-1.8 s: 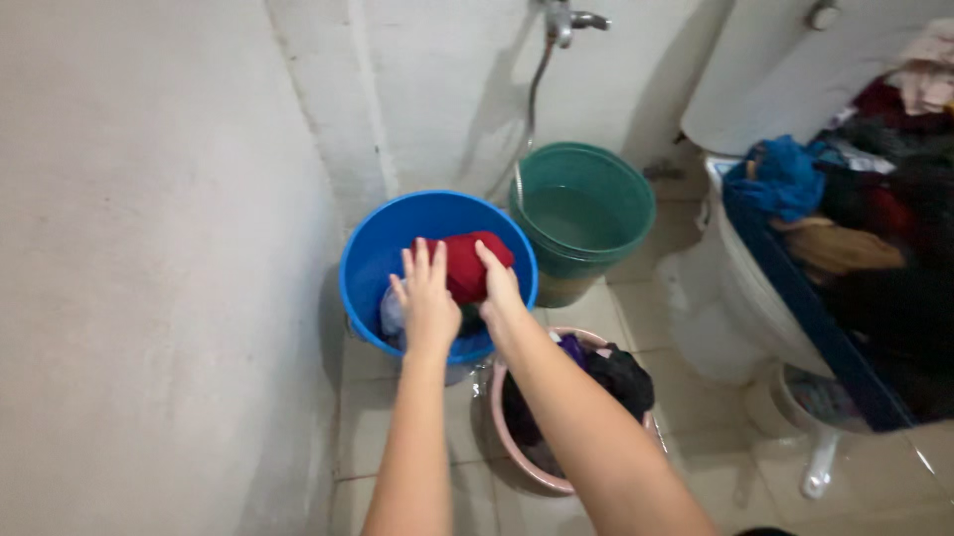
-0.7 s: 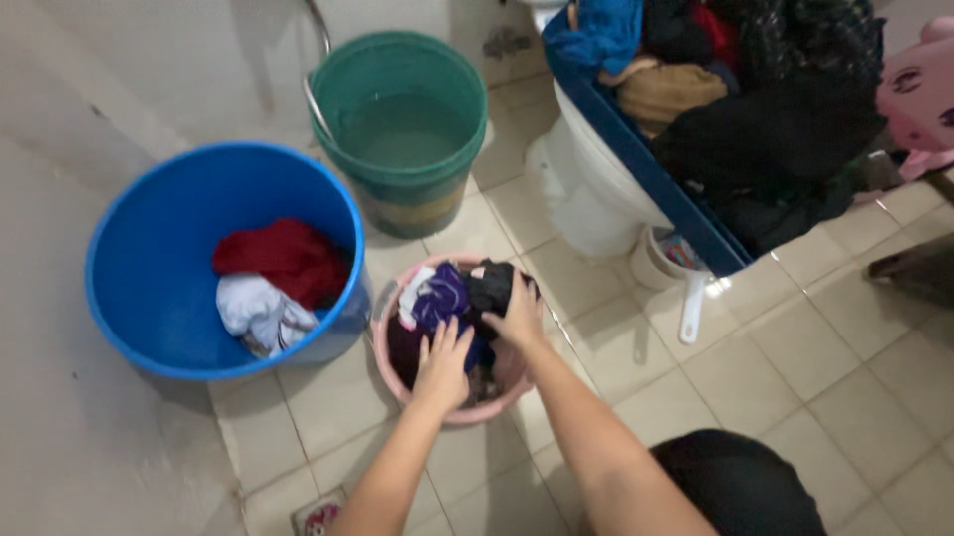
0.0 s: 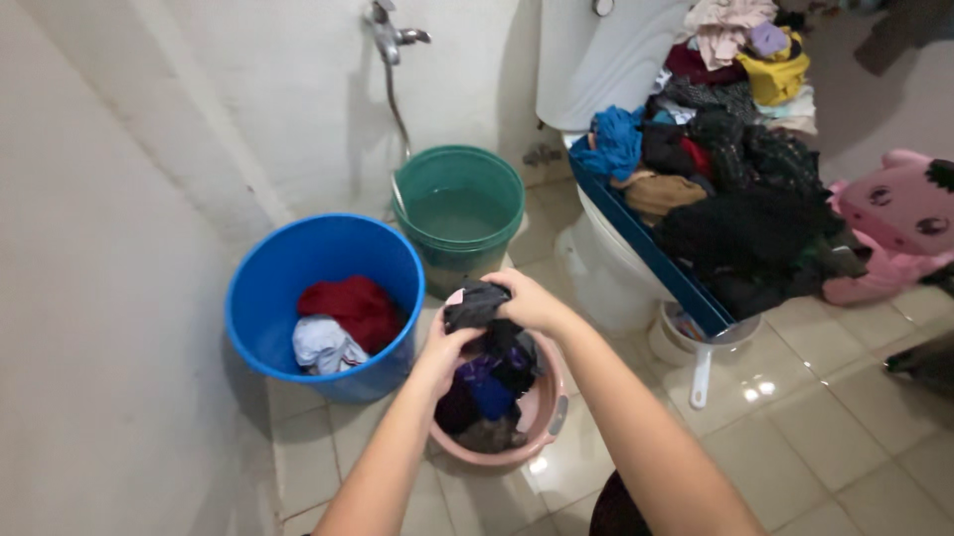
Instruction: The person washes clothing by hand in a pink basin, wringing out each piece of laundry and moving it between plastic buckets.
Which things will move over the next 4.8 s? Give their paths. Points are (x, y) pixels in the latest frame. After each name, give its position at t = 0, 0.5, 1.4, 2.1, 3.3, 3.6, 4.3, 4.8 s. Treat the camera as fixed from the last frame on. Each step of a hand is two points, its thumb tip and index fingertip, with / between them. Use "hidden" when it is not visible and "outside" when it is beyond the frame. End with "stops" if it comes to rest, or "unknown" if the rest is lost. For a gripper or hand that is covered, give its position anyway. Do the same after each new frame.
charcoal garment: (477, 305) (459, 306) (488, 327) (484, 341) (505, 362) (494, 353) (475, 345) (399, 300)
left hand: (480, 331)/(462, 304) (445, 327)/(412, 284) (467, 336)/(474, 287) (468, 347)/(469, 325) (492, 357)/(529, 320) (485, 338)/(493, 317) (453, 335)/(461, 312) (376, 319)/(368, 266)
right hand: (489, 313)/(478, 280) (478, 327)/(474, 298) (502, 288)/(464, 291) (470, 355)/(471, 338) (512, 398)/(505, 382) (495, 381)/(487, 347) (474, 353)/(470, 314) (397, 305)/(370, 272)

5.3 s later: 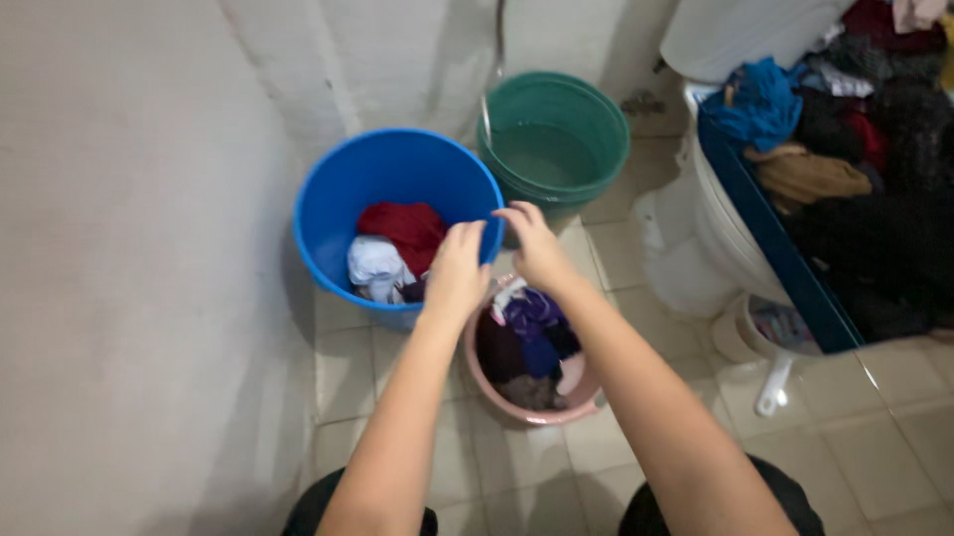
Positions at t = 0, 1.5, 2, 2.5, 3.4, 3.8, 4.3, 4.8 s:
purple garment: (529, 313) (525, 311) (553, 270) (568, 278) (554, 281) (572, 291) (597, 316) (553, 297)
left hand: (486, 260)/(482, 218) (518, 321)/(521, 282) (562, 311)/(523, 233) (565, 287)/(549, 252) (555, 248)/(539, 235) (571, 263)/(554, 232) (578, 314)/(636, 270) (546, 288)/(545, 284)
right hand: (524, 251)/(497, 213) (530, 325)/(529, 310) (566, 257)/(559, 239) (594, 257)/(582, 248) (604, 233)/(571, 236) (603, 253)/(543, 265) (580, 353)/(571, 328) (555, 306)/(559, 300)

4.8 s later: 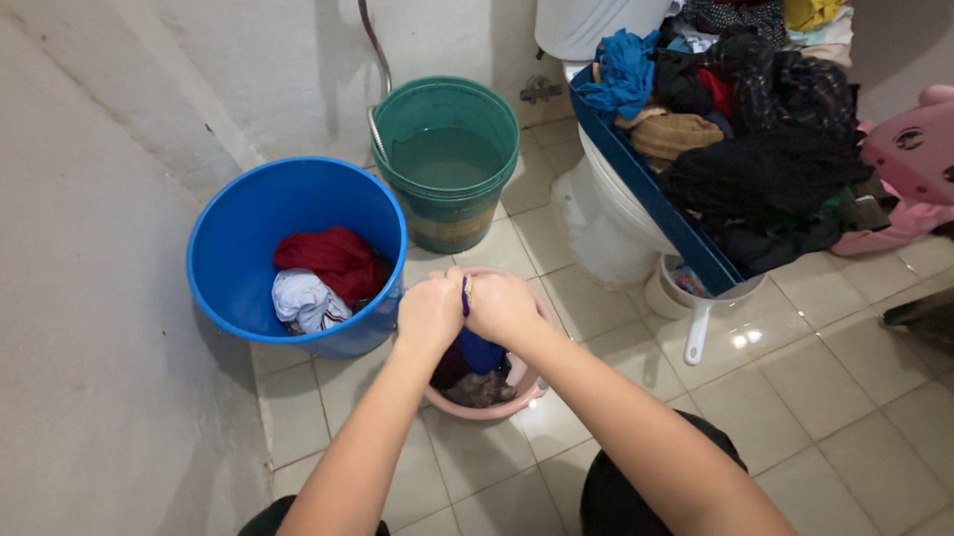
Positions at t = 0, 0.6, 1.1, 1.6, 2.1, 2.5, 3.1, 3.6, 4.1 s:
purple garment: (465, 296) (437, 264) (341, 228) (364, 281) stops
white printed garment: (430, 303) (430, 303) (430, 303) (458, 298) (463, 295) (454, 274) (464, 274) (489, 282) (461, 295)
left hand: (452, 290)/(452, 285) (440, 290)/(419, 240) (332, 264)/(321, 218) (426, 292)/(438, 258) (425, 288)/(435, 262) (460, 298)/(424, 229) (456, 276)/(449, 254) (469, 296)/(492, 246) (449, 289)/(449, 282)
right hand: (461, 304)/(464, 298) (443, 297)/(433, 231) (346, 230)/(366, 184) (462, 276)/(458, 261) (449, 319)/(462, 316) (452, 255)/(449, 236) (477, 309)/(472, 244) (483, 302)/(470, 289) (451, 311)/(457, 294)

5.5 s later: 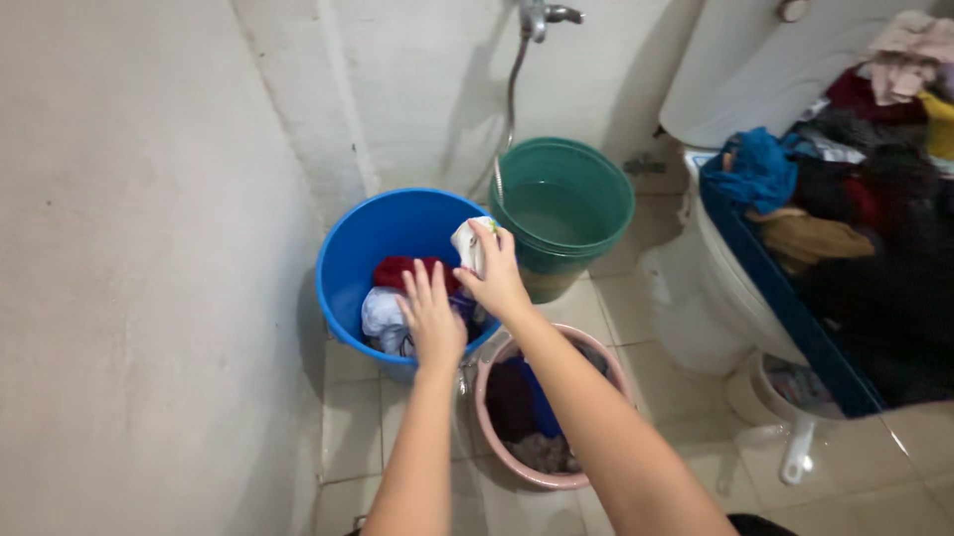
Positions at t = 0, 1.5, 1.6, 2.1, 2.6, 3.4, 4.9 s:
white printed garment: (474, 243) (475, 293) stops
small white garment: hidden (531, 316) (539, 301) (547, 316) (569, 334) (538, 353) (468, 261)
left hand: (450, 309)/(436, 264) (548, 349)/(526, 287) (566, 347)/(536, 286) (561, 310)/(559, 291) (575, 376)/(598, 311) (551, 360)/(544, 357) (459, 297)/(451, 255)
right hand: (460, 275)/(473, 226) (565, 307)/(562, 310) (578, 303)/(574, 307) (615, 289)/(594, 293) (583, 356)/(567, 345) (558, 362)/(563, 357) (485, 273)/(491, 230)

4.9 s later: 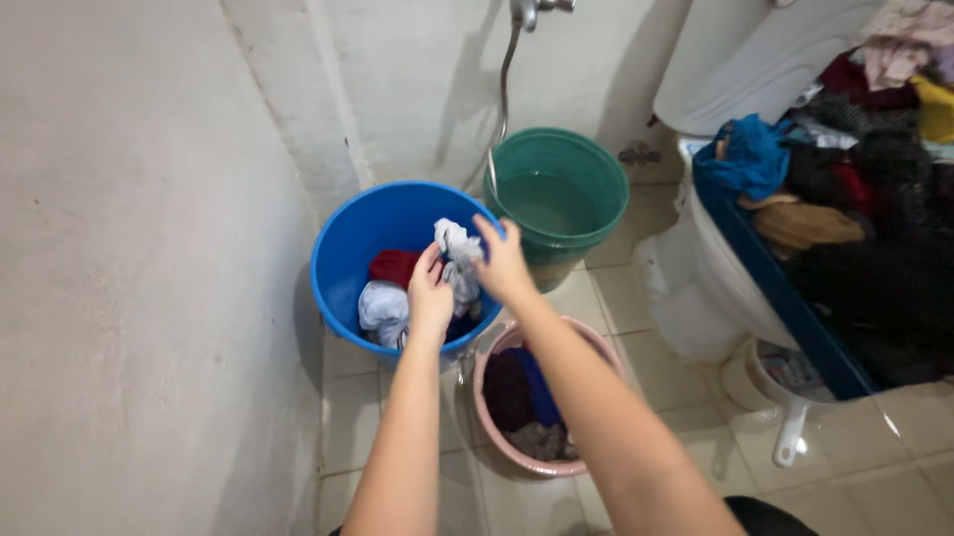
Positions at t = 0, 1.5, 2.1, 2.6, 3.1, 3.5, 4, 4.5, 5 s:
small white garment: (456, 247) (443, 266) stops
orange-red garment: (538, 333) (538, 333) (549, 341) (547, 326) (553, 309) (562, 312) (577, 301) (563, 310) (567, 310)
left hand: (447, 284)/(437, 242) (528, 340)/(535, 315) (535, 341)/(542, 311) (545, 345)/(533, 296) (560, 320)/(539, 282) (549, 334)/(548, 283) (576, 334)/(561, 266) (531, 318)/(533, 270) (559, 331)/(563, 269)
right hand: (471, 259)/(476, 216) (561, 326)/(557, 331) (565, 354)/(574, 357) (566, 322)/(572, 317) (596, 311)/(604, 301) (609, 293)/(591, 290) (593, 294)/(585, 274) (597, 327)/(599, 269) (566, 353)/(556, 308)

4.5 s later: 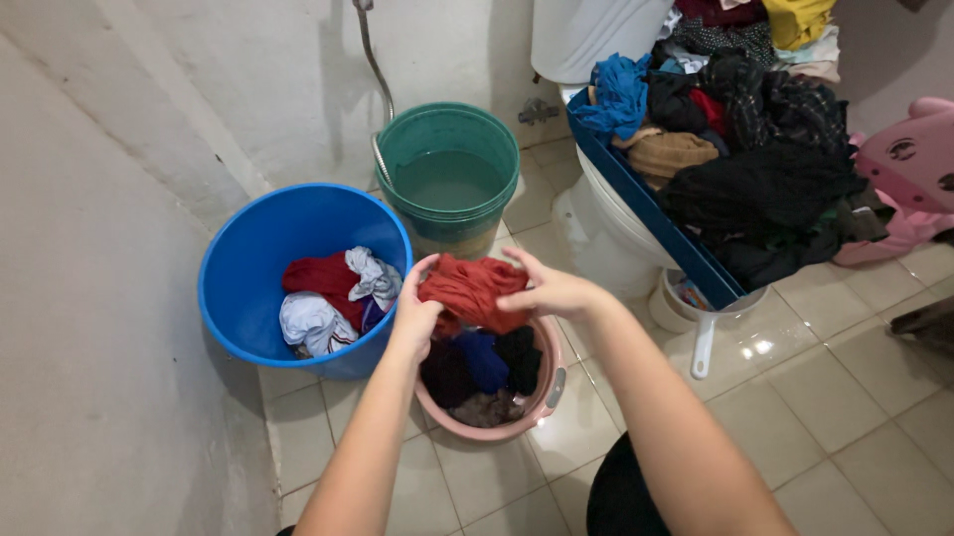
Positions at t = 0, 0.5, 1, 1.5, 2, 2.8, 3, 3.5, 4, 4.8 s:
orange-red garment: (474, 292) (473, 291) (502, 342) (479, 328) (504, 332) (480, 322) (477, 322) (472, 323) (432, 255) (359, 302)
left hand: (446, 306)/(438, 259) (468, 313)/(460, 252) (481, 341)/(506, 294) (466, 329)/(465, 314) (468, 318)/(475, 304) (470, 326)/(464, 304) (469, 330)/(465, 302) (475, 329)/(464, 303) (396, 271)/(371, 232) (451, 317)/(461, 292)
right hand: (505, 302)/(501, 245) (476, 333)/(464, 291) (497, 368)/(485, 347) (472, 337)/(479, 320) (502, 319)/(470, 306) (477, 331)/(485, 316) (480, 330)/(483, 315) (474, 328)/(476, 312) (432, 296)/(436, 234) (491, 365)/(497, 327)

